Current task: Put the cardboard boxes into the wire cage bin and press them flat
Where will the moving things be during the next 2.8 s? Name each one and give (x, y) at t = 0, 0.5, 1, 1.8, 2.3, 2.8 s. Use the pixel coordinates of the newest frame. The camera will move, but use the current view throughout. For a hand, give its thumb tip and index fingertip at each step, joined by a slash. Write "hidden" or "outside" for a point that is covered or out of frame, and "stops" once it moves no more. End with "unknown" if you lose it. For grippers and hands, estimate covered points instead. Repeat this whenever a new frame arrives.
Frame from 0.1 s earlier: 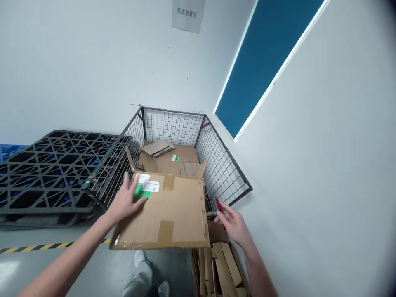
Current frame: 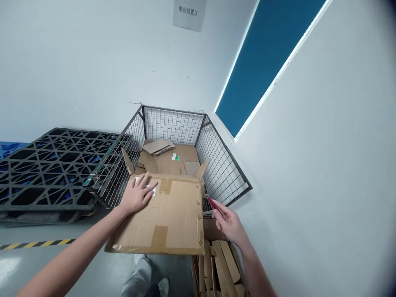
taped cardboard box with green and white labels: (162, 214) (167, 199) (167, 196) (163, 190) (164, 187) (162, 183)
red utility knife: (213, 205) (168, 224) (136, 216) (195, 204) (179, 203) (163, 183)
left hand: (152, 192)/(154, 179) (156, 178)/(156, 172) (154, 173)/(153, 168) (155, 167)/(155, 164) (155, 162)/(155, 159) (156, 155)/(155, 156)
right hand: (214, 210)/(211, 200) (166, 228)/(166, 228) (144, 220)/(138, 215) (212, 209)/(197, 203) (182, 212)/(181, 200) (162, 196)/(166, 184)

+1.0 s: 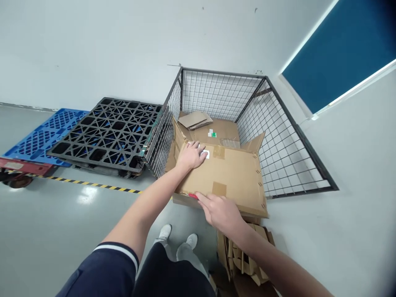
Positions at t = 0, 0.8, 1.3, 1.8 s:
taped cardboard box with green and white labels: (222, 180) (214, 171) (213, 167) (207, 162)
red utility knife: (194, 196) (262, 198) (245, 194) (218, 165)
left hand: (207, 152)/(205, 146) (207, 145)/(205, 141) (206, 138)/(203, 135) (204, 130)/(201, 131)
right hand: (204, 202)/(196, 196) (293, 211)/(266, 198) (250, 206)/(247, 191) (217, 179)/(221, 166)

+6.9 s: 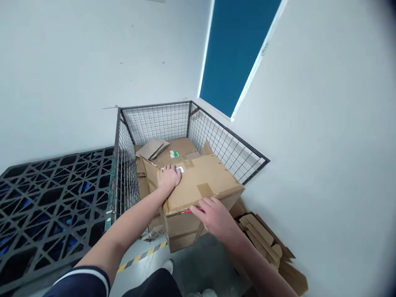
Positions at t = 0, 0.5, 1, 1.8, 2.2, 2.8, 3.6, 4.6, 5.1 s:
red utility knife: (188, 212) (184, 205) (224, 187) (214, 195) (246, 179) (219, 207) (242, 242) (375, 244) outside
right hand: (203, 212)/(195, 211) (203, 204)/(195, 205) (234, 187)/(229, 189) (224, 193)/(218, 191) (261, 176)/(251, 179) (225, 211)/(217, 203) (234, 225)/(213, 217) (365, 254)/(338, 250) outside

